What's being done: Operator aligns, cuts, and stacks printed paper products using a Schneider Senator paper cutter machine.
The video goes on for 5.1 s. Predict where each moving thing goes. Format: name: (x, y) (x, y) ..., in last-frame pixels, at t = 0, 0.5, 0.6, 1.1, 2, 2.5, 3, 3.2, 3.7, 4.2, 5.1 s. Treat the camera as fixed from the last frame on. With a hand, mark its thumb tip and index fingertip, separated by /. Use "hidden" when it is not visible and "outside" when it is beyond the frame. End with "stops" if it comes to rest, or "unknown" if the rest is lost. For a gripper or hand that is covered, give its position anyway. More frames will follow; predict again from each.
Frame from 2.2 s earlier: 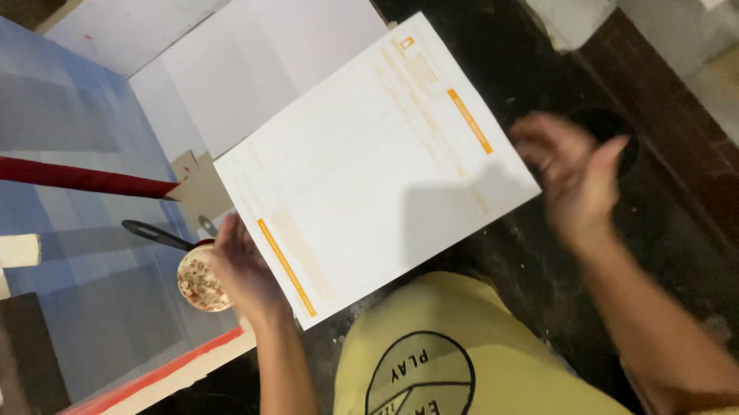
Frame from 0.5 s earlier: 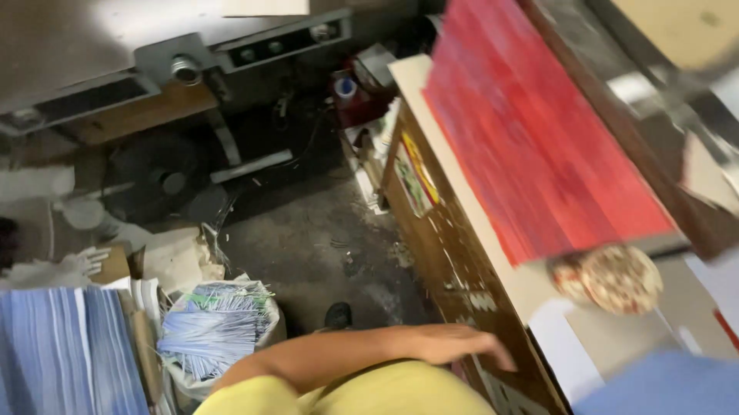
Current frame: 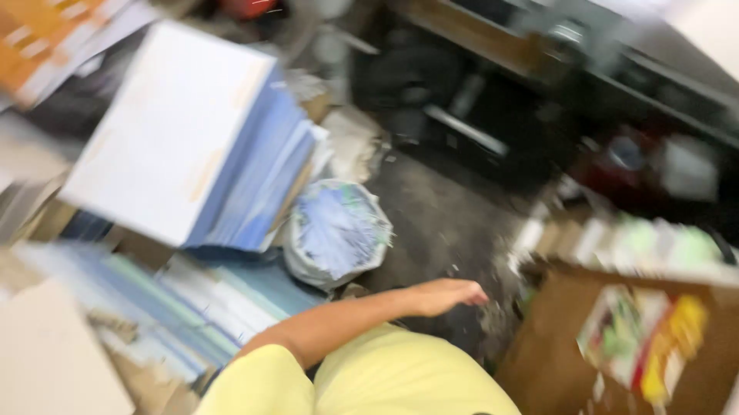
blue-sided stack of orange-printed forms: (173, 133) (173, 133) (173, 133) (173, 133) (122, 107) (100, 78) (114, 90) (119, 94) (124, 89) (121, 85) outside
left hand: (473, 289)/(482, 302) (336, 221)/(344, 220) (297, 224)/(308, 224) (165, 228)/(187, 224) (102, 226)/(131, 214) (68, 204)/(120, 195) (74, 213)/(133, 210) (77, 222)/(137, 218) (63, 209)/(124, 212) (90, 177)/(116, 191) outside

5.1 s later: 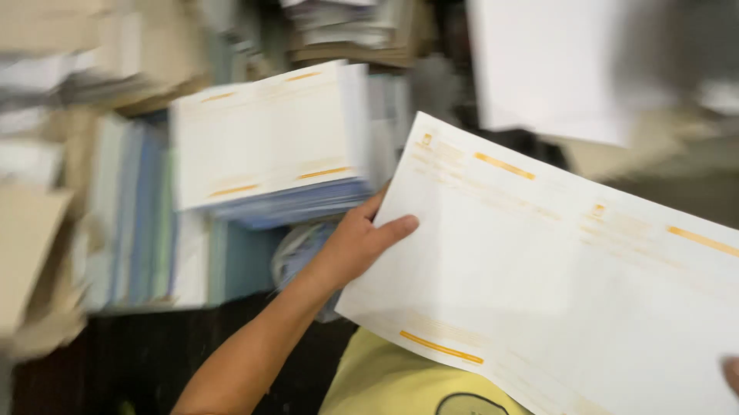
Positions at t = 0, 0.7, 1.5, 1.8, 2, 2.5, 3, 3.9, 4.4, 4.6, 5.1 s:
blue-sided stack of orange-printed forms: (566, 288) outside outside outside outside outside outside outside outside outside outside
left hand: (406, 224)/(406, 196) outside (653, 312)/(683, 277) (682, 295)/(715, 265) (716, 314)/outside outside outside outside outside outside outside

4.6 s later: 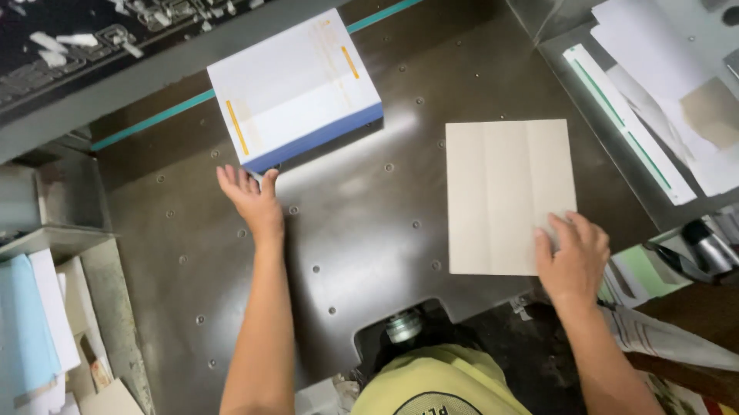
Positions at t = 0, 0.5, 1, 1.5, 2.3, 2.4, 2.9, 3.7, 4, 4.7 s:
beige cardboard sheet: (510, 196) (491, 248) (407, 281) (339, 147) hidden hidden hidden hidden hidden (286, 19)
left hand: (278, 173)/(222, 166) (398, 357)/(399, 336) (355, 320)/(354, 303) (290, 210)/(281, 190) (215, 34)/(216, 35) (210, 32)/(213, 33) (187, 45)/(194, 40) (206, 86)/(204, 79) (196, 209)/(195, 200) outside/(264, 410)
right hand: (539, 235)/(553, 219) (527, 286)/(521, 275) (520, 291)/(506, 284) (440, 174)/(440, 155) outside outside (378, 6)/(378, 4) outside (420, 118)/(427, 107) (490, 208)/(484, 191)

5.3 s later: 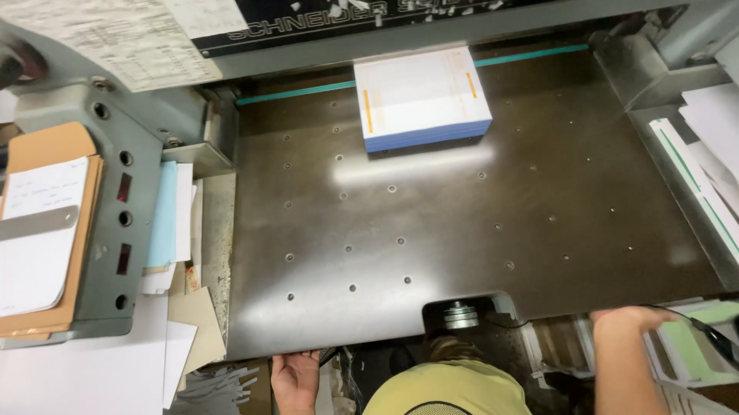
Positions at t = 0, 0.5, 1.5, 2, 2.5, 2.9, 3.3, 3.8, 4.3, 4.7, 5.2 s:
blue-sided stack of orange-printed forms: (421, 98) (421, 98) (421, 98) (421, 98) (421, 98) (421, 98) (421, 98) (451, 72) (519, 134) stops
left hand: (272, 346)/(286, 329) (292, 339)/(297, 327) (290, 340)/(293, 325) (290, 334)/(297, 323) (297, 341)/(309, 329) (310, 369)/(328, 366) (364, 231)/(373, 225) (399, 106)/(392, 111) (395, 105)/(377, 98) (369, 70)/(368, 71) (364, 71)/(351, 73)
right hand: (680, 317)/(648, 280) (659, 296)/(631, 265) (662, 296)/(636, 260) (659, 301)/(630, 268) unknown

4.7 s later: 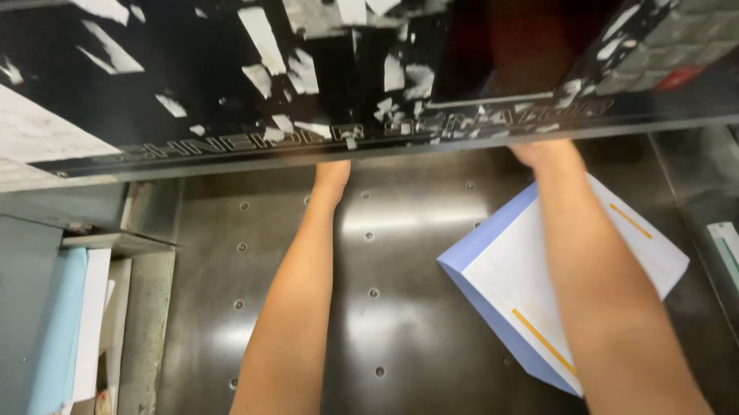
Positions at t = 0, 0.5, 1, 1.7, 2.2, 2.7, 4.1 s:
blue-sided stack of orange-printed forms: (554, 282) (554, 282) (554, 282) (554, 282) (554, 282) (554, 282) outside
beige cardboard sheet: hidden hidden (332, 222) (245, 262) (251, 258) stops
blue-sided half stack of forms: hidden (408, 167) (327, 245) (248, 278) (258, 265) stops
left hand: (351, 145)/(350, 141) (341, 164)/(326, 155) (274, 346)/(262, 330) (232, 336)/(202, 345) (336, 401)/(305, 381) (476, 294)/(447, 257) (597, 397)/(537, 377)
right hand: (518, 100)/(508, 96) (475, 121)/(478, 113) (385, 216)/(383, 205) (279, 258)/(297, 218) (442, 354)/(437, 328) (628, 391)/(598, 349) outside

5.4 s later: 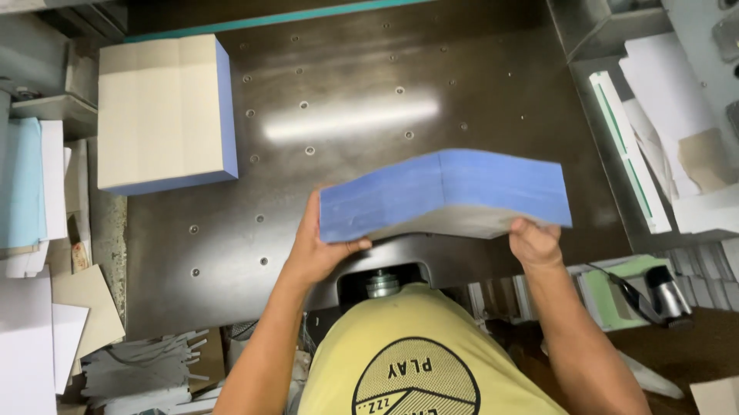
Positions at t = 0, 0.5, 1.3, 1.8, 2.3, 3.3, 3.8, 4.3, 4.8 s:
blue-sided stack of orange-printed forms: (445, 198) (435, 201) (423, 173) (413, 175) (413, 171) (413, 179) (470, 243) (450, 197) (459, 180)
left hand: (373, 245)/(346, 193) (368, 247)/(351, 196) (366, 214)/(313, 139) (359, 208)/(317, 149) (357, 205)/(320, 144) (354, 241)/(343, 213) (423, 246)/(416, 231) (342, 188)/(335, 172) (414, 238)/(392, 197)
right hand: (517, 216)/(524, 186) (407, 258)/(405, 150) (483, 189)/(494, 146) (471, 197)/(484, 106) (449, 178)/(486, 122) (440, 220)/(443, 197) (504, 264)/(511, 262) (493, 259)/(475, 265) (545, 217)/(542, 204)

